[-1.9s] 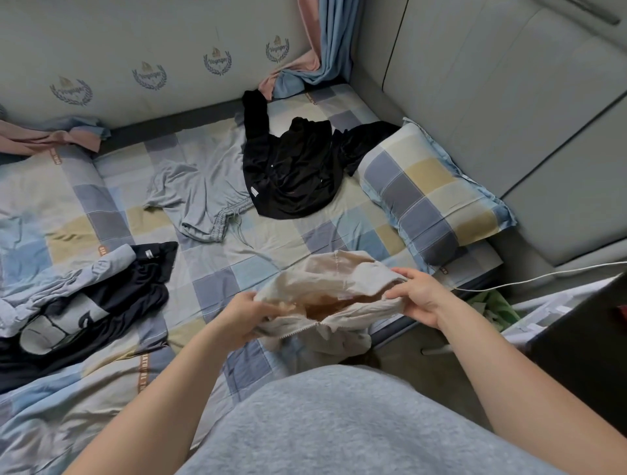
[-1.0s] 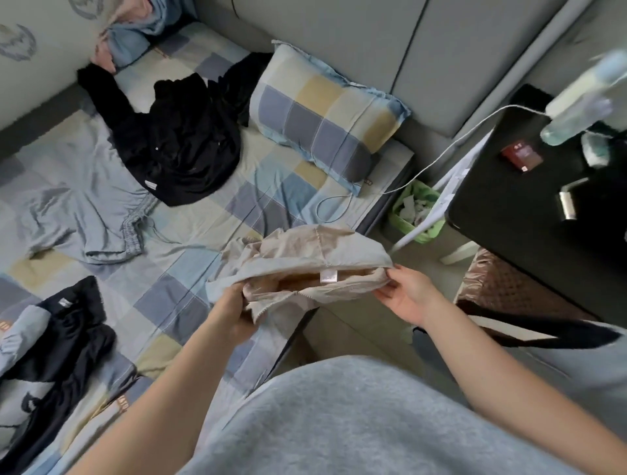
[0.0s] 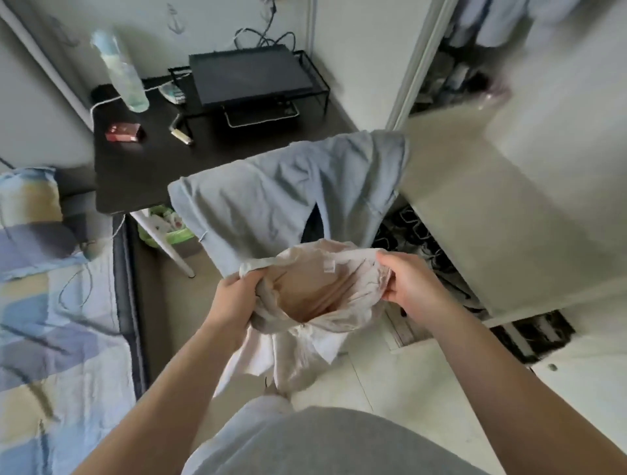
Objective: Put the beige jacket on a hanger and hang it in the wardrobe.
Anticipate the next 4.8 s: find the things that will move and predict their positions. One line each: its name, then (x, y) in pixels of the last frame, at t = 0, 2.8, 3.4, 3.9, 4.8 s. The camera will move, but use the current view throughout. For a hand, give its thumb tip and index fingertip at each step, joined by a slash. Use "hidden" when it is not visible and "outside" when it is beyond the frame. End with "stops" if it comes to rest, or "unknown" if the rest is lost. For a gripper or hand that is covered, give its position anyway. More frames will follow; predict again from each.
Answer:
beige zip jacket: (309, 304) outside hidden hidden hidden

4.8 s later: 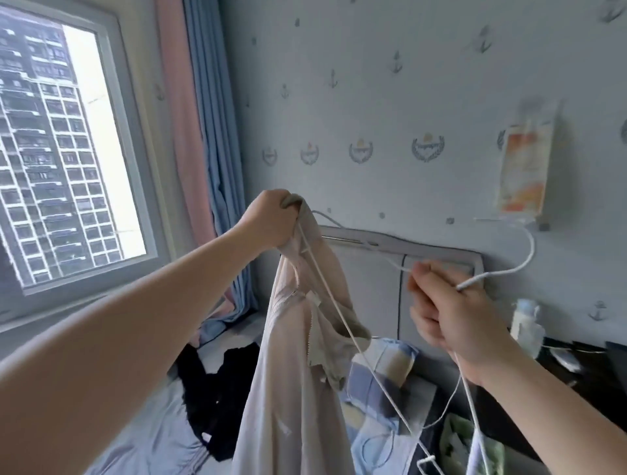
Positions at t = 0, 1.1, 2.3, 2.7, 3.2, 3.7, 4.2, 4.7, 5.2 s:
beige zip jacket: (299, 353) outside outside outside outside outside outside outside outside
white wire hanger: (411, 323) outside (302, 466) (298, 436) (287, 437) outside outside outside (319, 473)
left hand: (288, 203)/(291, 218) (307, 421)/(307, 434) (299, 463)/outside (279, 434)/(286, 447) (264, 435)/(271, 449) (258, 470)/outside (290, 474)/outside (235, 439)/(240, 449) (261, 446)/(265, 447)
right hand: (412, 268)/(414, 295) (306, 470)/outside (343, 443)/(343, 450) outside outside outside outside (321, 469)/outside (302, 446)/(321, 473)

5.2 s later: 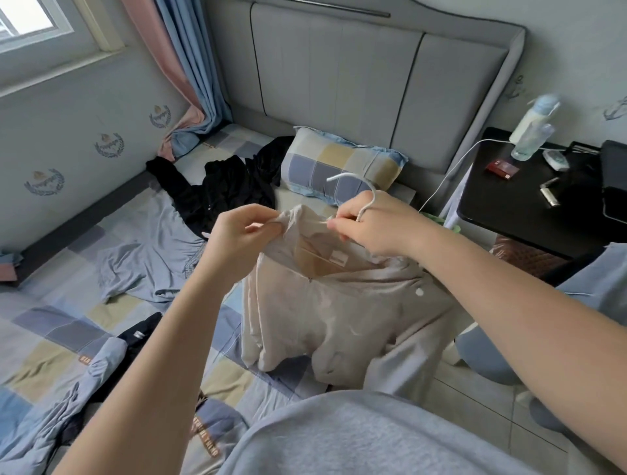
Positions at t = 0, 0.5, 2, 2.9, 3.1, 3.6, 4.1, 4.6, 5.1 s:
beige zip jacket: (338, 309) (342, 294) (308, 290) (320, 284) (342, 292) (510, 381) outside hidden hidden
white wire hanger: (348, 240) (359, 209) (307, 202) (328, 210) (366, 228) (587, 339) outside hidden hidden
left hand: (281, 222)/(287, 221) (245, 227)/(246, 224) (227, 202)/(236, 208) (264, 207)/(271, 220) (303, 216)/(301, 231) (503, 284)/(509, 293) outside outside unknown
right hand: (328, 218)/(349, 240) (339, 187)/(358, 212) (406, 245)/(408, 244) (389, 227)/(381, 227) (418, 247)/(410, 257) outside outside unknown

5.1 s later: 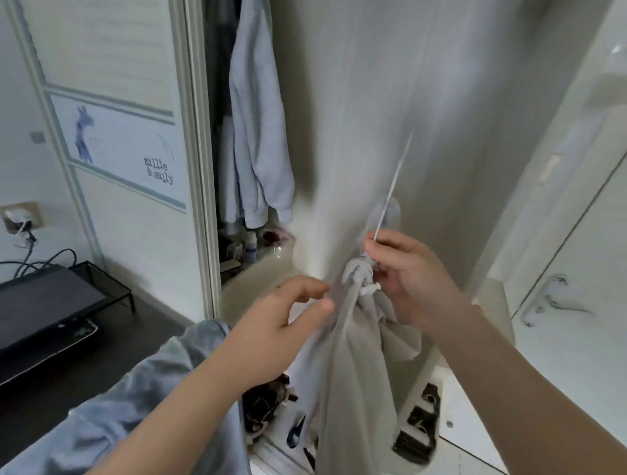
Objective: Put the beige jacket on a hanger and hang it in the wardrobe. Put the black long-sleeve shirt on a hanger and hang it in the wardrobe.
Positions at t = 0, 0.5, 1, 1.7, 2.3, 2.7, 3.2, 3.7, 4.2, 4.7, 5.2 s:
beige zip jacket: (358, 362) (301, 177) (340, 69) (333, 43) (345, 46) (341, 59) (287, 52) (270, 62) (271, 78) hidden hidden
white wire hanger: (380, 230) (349, 29) outside outside outside outside outside outside outside hidden hidden
left hand: (333, 298)/(332, 292) (287, 132)/(287, 134) (293, 7)/(283, 9) outside outside/(320, 10) (328, 36)/(320, 27) (257, 34)/(260, 33) (235, 35)/(241, 36) (150, 94)/(138, 76) unknown
right hand: (361, 246)/(362, 247) (323, 39)/(328, 52) outside outside outside outside outside outside (169, 61)/(150, 33) outside unknown

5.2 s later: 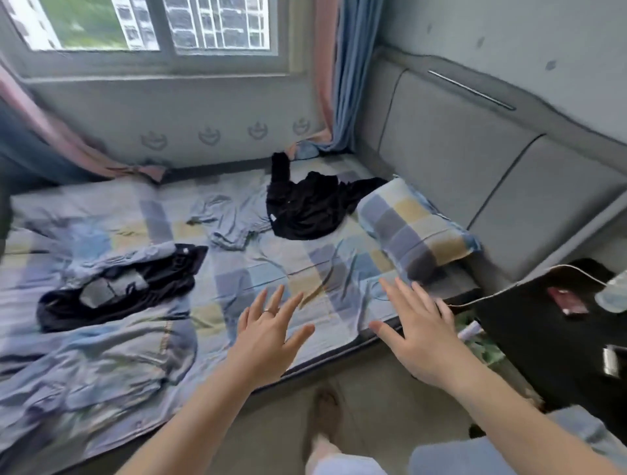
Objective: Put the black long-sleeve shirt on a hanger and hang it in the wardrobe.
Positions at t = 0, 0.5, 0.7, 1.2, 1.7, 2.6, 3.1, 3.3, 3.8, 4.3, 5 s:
black long-sleeve shirt: (304, 204) (304, 204) (304, 204) (304, 204) (304, 204) (304, 204) (316, 201) (322, 199) (308, 194) (314, 171) (300, 187)
left hand: (311, 323)/(303, 288) (287, 239)/(277, 227) (293, 224)/(284, 216) (284, 204)/(282, 199) (296, 187)/(293, 184) (321, 189)/(314, 185) (320, 191)/(314, 188) (320, 190)/(315, 186) (327, 196)/(329, 181) (335, 177)/(330, 175) (302, 198)/(294, 193)
right hand: (375, 317)/(382, 274) (332, 235)/(337, 220) (333, 219)/(337, 206) (309, 207)/(317, 200) (325, 191)/(331, 187) (330, 182)/(333, 175) (327, 179)/(330, 179) (331, 182)/(335, 182) (331, 191)/(332, 191) (341, 166)/(340, 164) (314, 182)/(313, 181)

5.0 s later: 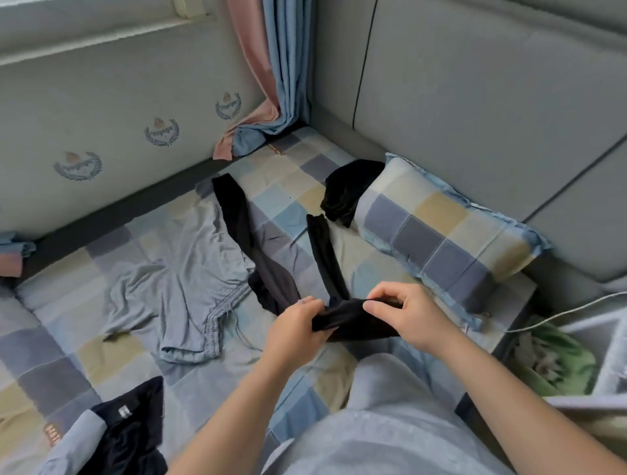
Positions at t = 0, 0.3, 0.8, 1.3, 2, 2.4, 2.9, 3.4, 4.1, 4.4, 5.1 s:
black long-sleeve shirt: (318, 299) (320, 318) (393, 365) (465, 438) hidden hidden hidden hidden outside outside outside
left hand: (333, 323)/(317, 327) (345, 370)/(333, 363) (407, 400)/(400, 410) outside unknown
right hand: (364, 304)/(368, 313) (391, 345)/(396, 355) (533, 396)/(552, 419) outside unknown

